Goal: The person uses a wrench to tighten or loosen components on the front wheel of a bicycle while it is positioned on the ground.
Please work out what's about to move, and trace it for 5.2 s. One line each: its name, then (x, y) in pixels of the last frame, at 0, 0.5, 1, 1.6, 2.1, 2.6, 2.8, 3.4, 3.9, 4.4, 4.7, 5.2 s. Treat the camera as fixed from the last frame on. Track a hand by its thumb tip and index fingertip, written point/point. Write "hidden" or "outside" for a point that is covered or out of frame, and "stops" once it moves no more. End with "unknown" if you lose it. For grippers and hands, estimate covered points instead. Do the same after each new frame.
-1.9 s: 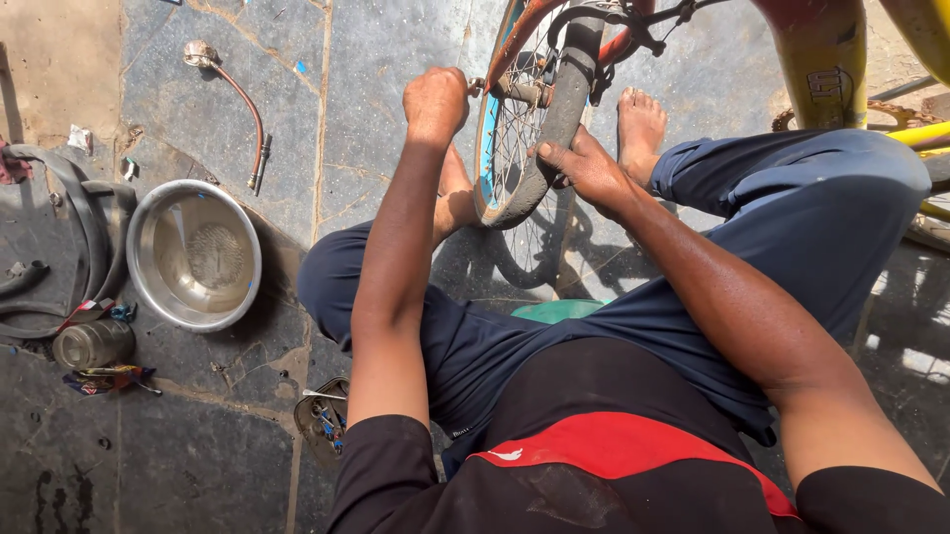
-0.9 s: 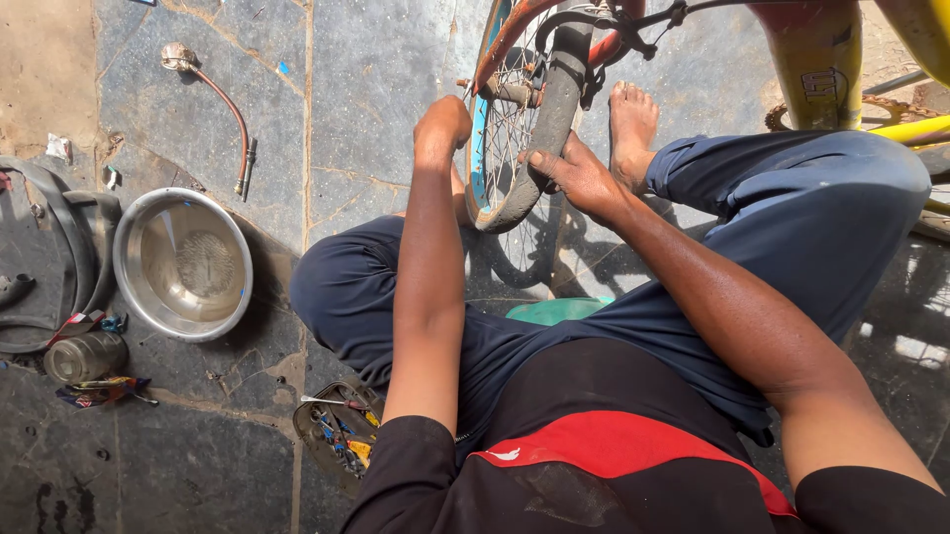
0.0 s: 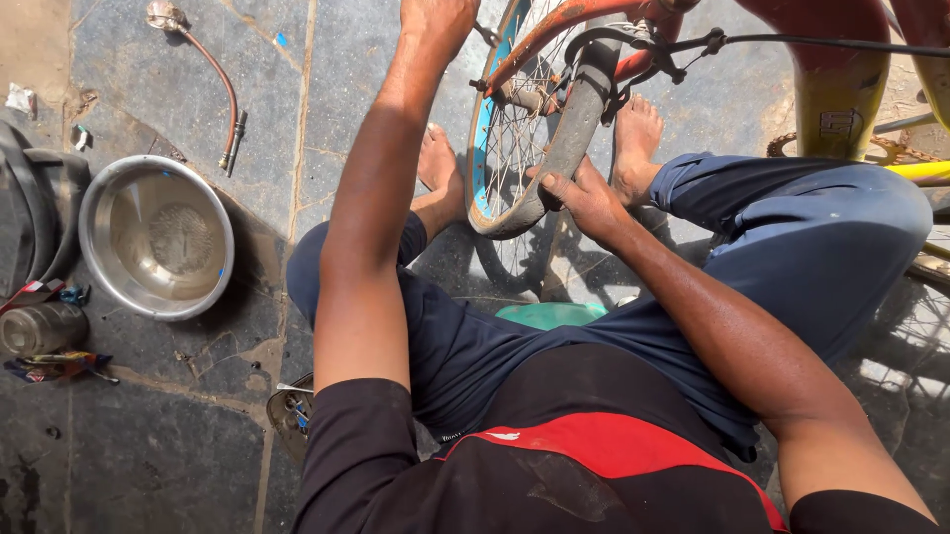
metal wrench: (461, 76) (451, 60) (455, 68) (446, 62) (454, 103) (468, 110) (470, 109) (474, 79) (462, 93) (470, 86) (471, 98) (453, 86)
right hand: (547, 177)/(551, 157) (539, 185)/(541, 163) (538, 186)/(540, 160) (537, 185)/(540, 159) (538, 180)/(535, 171) (536, 181)/(537, 164) (536, 187)/(538, 165) (537, 186)/(539, 163) (538, 187)/(538, 166) (538, 186)/(539, 167) (538, 189)/(540, 164) (539, 191)/(532, 174)

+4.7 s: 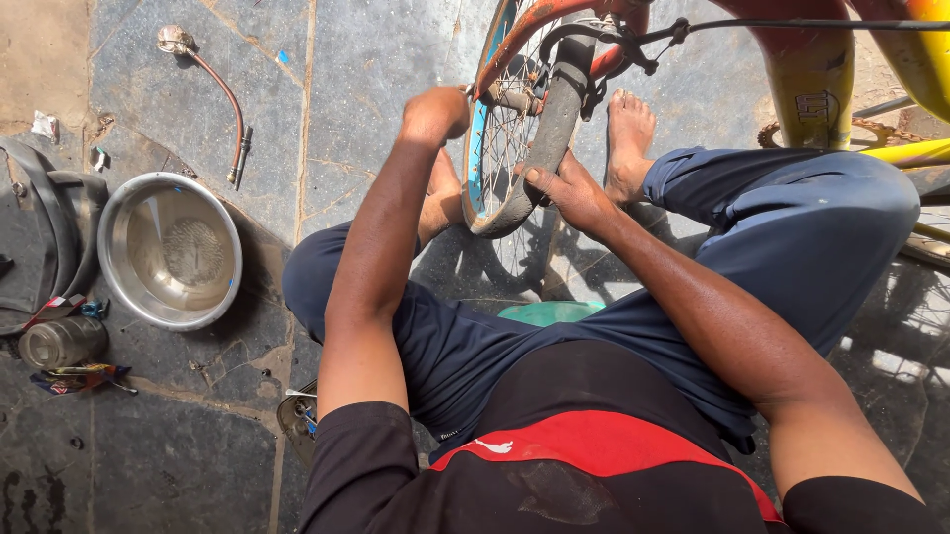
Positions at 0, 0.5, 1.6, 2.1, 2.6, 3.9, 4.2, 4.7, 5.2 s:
metal wrench: (466, 93) (450, 85) (456, 86) (457, 84) (454, 88) (471, 74) (471, 75) (463, 77) (465, 66)
left hand: (447, 120)/(446, 125) (452, 98)/(448, 84) (441, 104)/(441, 101) (445, 101)/(443, 99) (453, 102)/(437, 103) (461, 99)/(467, 88) (459, 97)/(462, 78) (461, 98)/(462, 81) (455, 91)/(464, 58)
right hand: (529, 171)/(532, 150) (530, 175)/(525, 160) (519, 166)/(526, 153) (524, 158)/(529, 135) (517, 147)/(519, 130) (519, 154)/(532, 119) (556, 122)/(586, 118) (600, 25)/(595, 18) (615, 7)/(615, 1)

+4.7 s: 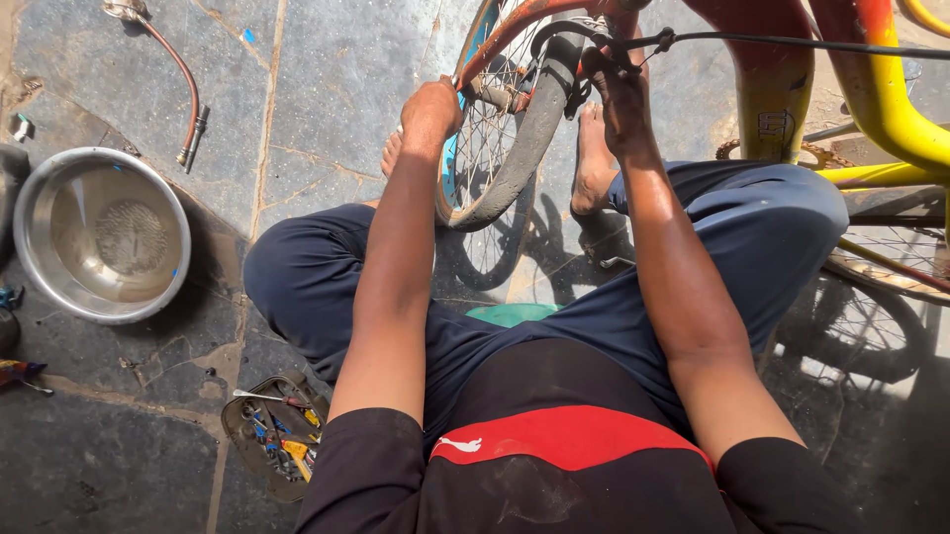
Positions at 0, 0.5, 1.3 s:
metal wrench: (447, 85) (452, 74) (454, 51)
left hand: (443, 105)/(444, 89) (439, 97)/(451, 66) (451, 78)/(451, 47)
right hand: (593, 56)/(587, 48) (605, 42)/(604, 36) outside/(601, 4)

